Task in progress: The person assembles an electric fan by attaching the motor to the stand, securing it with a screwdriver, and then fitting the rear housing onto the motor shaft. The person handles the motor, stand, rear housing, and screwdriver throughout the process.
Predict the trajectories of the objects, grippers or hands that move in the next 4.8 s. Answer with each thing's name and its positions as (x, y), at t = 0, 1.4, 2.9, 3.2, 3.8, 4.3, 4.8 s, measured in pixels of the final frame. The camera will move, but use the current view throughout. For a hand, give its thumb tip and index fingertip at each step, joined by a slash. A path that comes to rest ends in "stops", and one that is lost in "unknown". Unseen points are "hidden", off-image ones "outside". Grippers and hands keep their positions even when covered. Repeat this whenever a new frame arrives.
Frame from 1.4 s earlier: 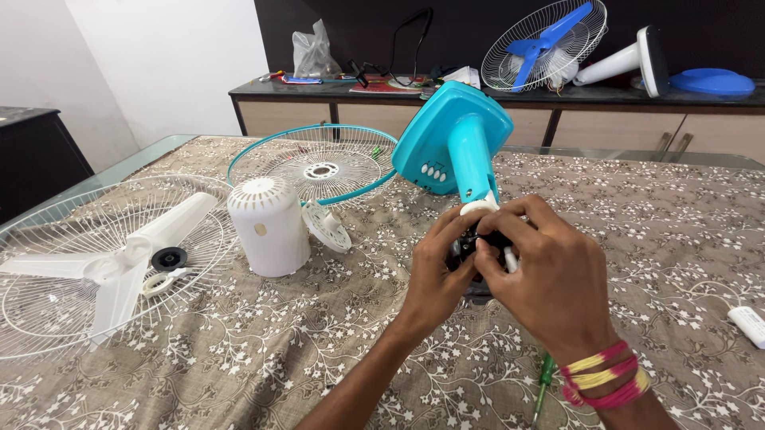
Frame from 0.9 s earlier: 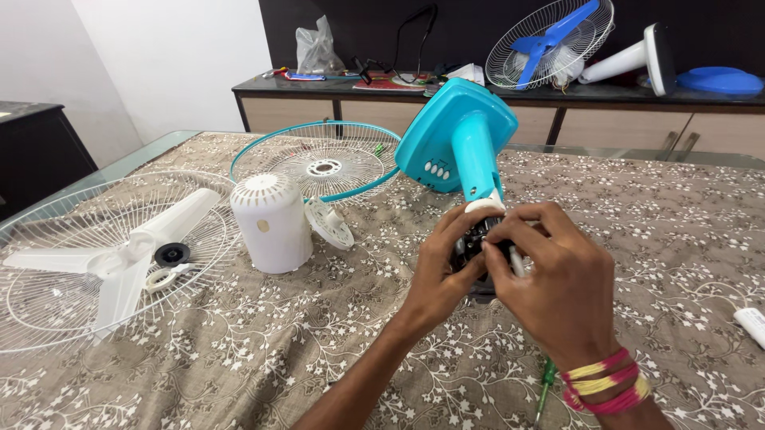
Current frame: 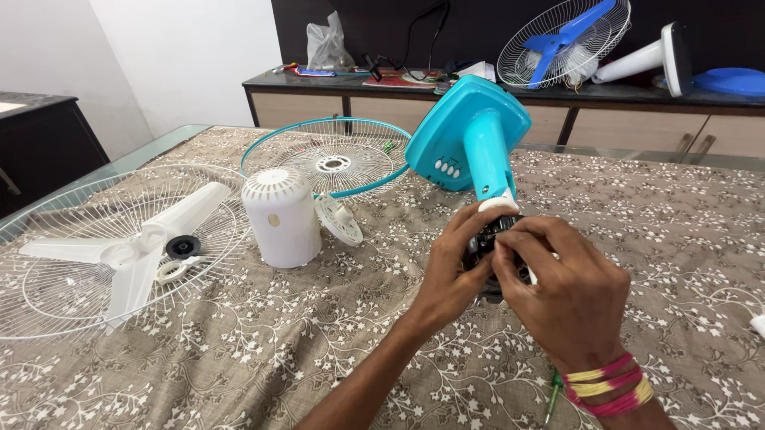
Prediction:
green screwdriver: (555, 392) (555, 392) (557, 340) (629, 303) (565, 267) (559, 265) (602, 265)
left hand: (506, 252)/(510, 209) (504, 248)/(507, 214) (495, 238)/(501, 215) (506, 248)/(508, 213) (510, 250)/(507, 212) (472, 239)/(480, 203) (482, 249)/(472, 198)
right hand: (500, 250)/(509, 238) (528, 254)/(540, 248) (575, 351)/(560, 338) (590, 306)/(590, 287) (531, 264)/(528, 215) (529, 261)/(528, 215) (549, 257)/(542, 226)

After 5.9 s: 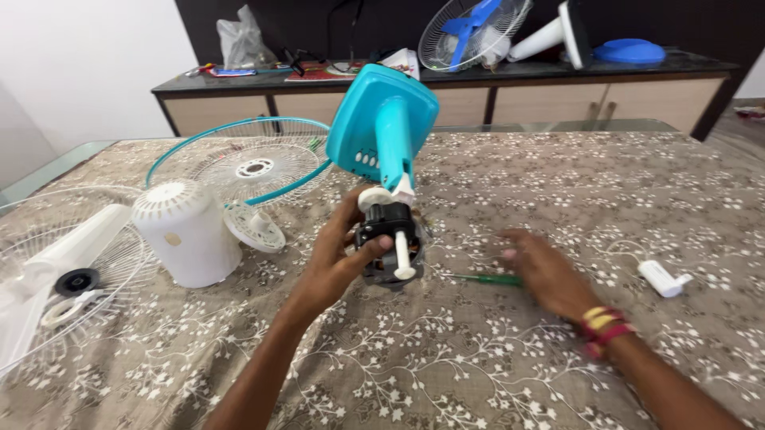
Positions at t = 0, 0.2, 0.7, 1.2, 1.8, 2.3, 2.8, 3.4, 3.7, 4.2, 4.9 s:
white capacitor with wires: (661, 278) (643, 280) (604, 285) (572, 289) hidden hidden hidden hidden (572, 286) stops
left hand: (389, 238)/(376, 189) (392, 238)/(378, 187) (395, 239)/(383, 188) (395, 239)/(383, 188) (399, 245)/(384, 186) (331, 258)/(303, 181) (201, 225)/(134, 180) (200, 222)/(125, 166) (302, 229)/(300, 209) (387, 242)/(378, 212) (386, 239)/(378, 215)
right hand: (508, 254)/(508, 236) (605, 242)/(619, 227) (647, 222)/(653, 221) (536, 260)/(553, 241) (416, 236)/(401, 195) (417, 252)/(394, 200) (423, 255)/(400, 202) (420, 251)/(397, 200) (419, 248)/(396, 199) (422, 251)/(397, 197) (475, 269)/(473, 253)

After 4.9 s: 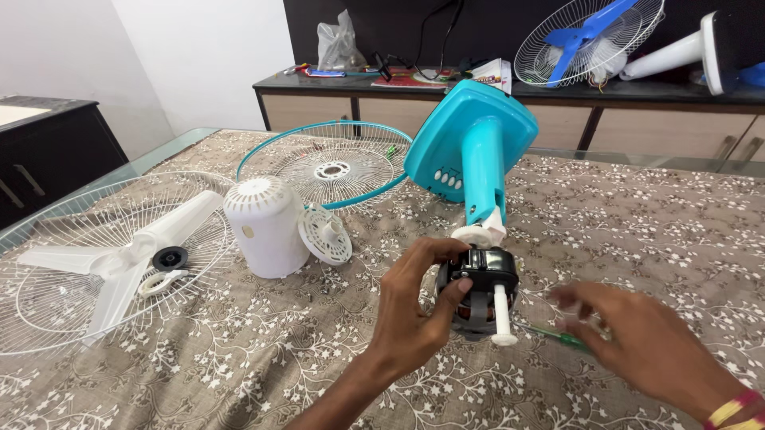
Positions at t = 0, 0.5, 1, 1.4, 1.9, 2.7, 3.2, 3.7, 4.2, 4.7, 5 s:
teal fan stand with motor: (483, 191) (481, 191) (477, 195) (475, 197) (475, 196) (475, 197) (475, 197) (474, 197) (473, 199) (470, 198) (466, 199)
green screwdriver: (557, 337) (593, 324) (498, 378) (465, 384) (466, 370) (463, 364) (442, 367) (427, 390) (420, 371) (413, 396) (379, 378)
right hand: (560, 327)/(559, 306) (628, 335)/(617, 325) (528, 415)/(527, 382) (490, 393)/(480, 371) (510, 387)/(488, 363) (500, 388)/(481, 364) (488, 399)/(463, 358) (473, 400)/(461, 359) (465, 391)/(464, 353) (468, 380)/(455, 355) (459, 408)/(431, 362)

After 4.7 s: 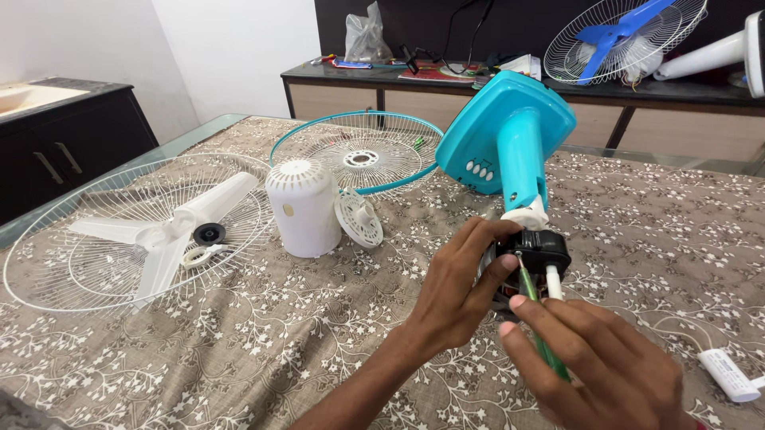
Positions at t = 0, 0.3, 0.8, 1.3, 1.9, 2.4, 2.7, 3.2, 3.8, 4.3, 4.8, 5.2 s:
green screwdriver: (534, 315) (522, 294) (520, 289) (524, 295) (521, 301) (526, 295) (527, 294) (531, 290) (546, 295) (510, 303) (520, 295) (517, 305)
right hand: (516, 350)/(508, 324) (511, 373)/(487, 328) (518, 381)/(494, 334) (513, 397)/(484, 349) (517, 391)/(482, 352) (536, 394)/(508, 343) (552, 393)/(518, 338) (536, 396)/(502, 347) (562, 397)/(540, 320) (521, 404)/(479, 361) (523, 401)/(479, 359) (529, 410)/(487, 367)

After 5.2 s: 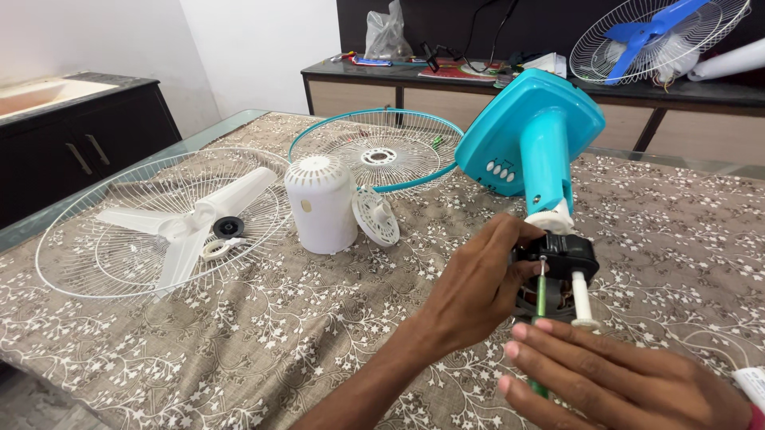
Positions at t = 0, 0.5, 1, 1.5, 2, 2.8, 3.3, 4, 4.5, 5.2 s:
teal fan stand with motor: (546, 182) (544, 184) (545, 181) (548, 184) (550, 180) (590, 201) (603, 227) (617, 231) (617, 228) (613, 227)
green screwdriver: (540, 311) (560, 335) (567, 322) (729, 304) (660, 294) (714, 335) (709, 364) (614, 411) (607, 396) (609, 394)
left hand: (533, 265)/(533, 236) (534, 265)/(534, 236) (537, 277)/(530, 233) (535, 268)/(529, 235) (548, 282)/(551, 237) (529, 324)/(536, 319) (526, 309)/(524, 312) (536, 279)/(542, 272) (566, 286)/(588, 272) (510, 301)/(520, 285)
right hand: (550, 419)/(508, 372) (566, 384)/(567, 370) (590, 364)/(553, 340) (707, 281)/(714, 299) (596, 294)/(610, 233) (641, 327)/(674, 278) (644, 366)/(665, 327) (568, 409)/(596, 397) (559, 390)/(590, 379) (569, 391)/(590, 376)

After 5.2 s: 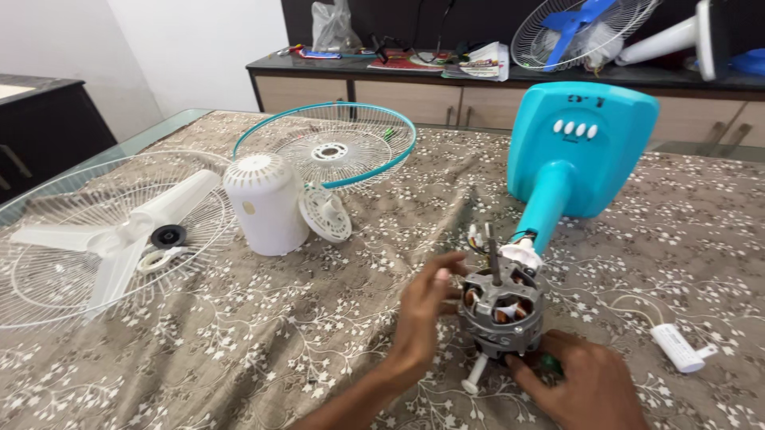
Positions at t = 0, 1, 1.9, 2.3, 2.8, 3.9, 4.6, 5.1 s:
teal fan stand with motor: (545, 205) (548, 207) (543, 204) (578, 216) (614, 272) (597, 284) (585, 287) (586, 283)
green screwdriver: (549, 363) (547, 366) (578, 233) (611, 252) (674, 338) (525, 350) (526, 364) (526, 364)
left hand: (452, 286)/(463, 269) (474, 343)/(479, 301) (565, 354)/(461, 277) (515, 318)/(466, 254) (437, 324)/(448, 235) (429, 321)/(442, 233) (429, 324)/(439, 235) (306, 222)/(287, 224)
right hand: (513, 365)/(533, 349) (521, 377)/(539, 356) (563, 190)/(544, 213) (601, 205)/(595, 222) (670, 276)/(662, 293) (505, 372)/(518, 349) (447, 314)/(454, 230) (444, 311)/(452, 230)

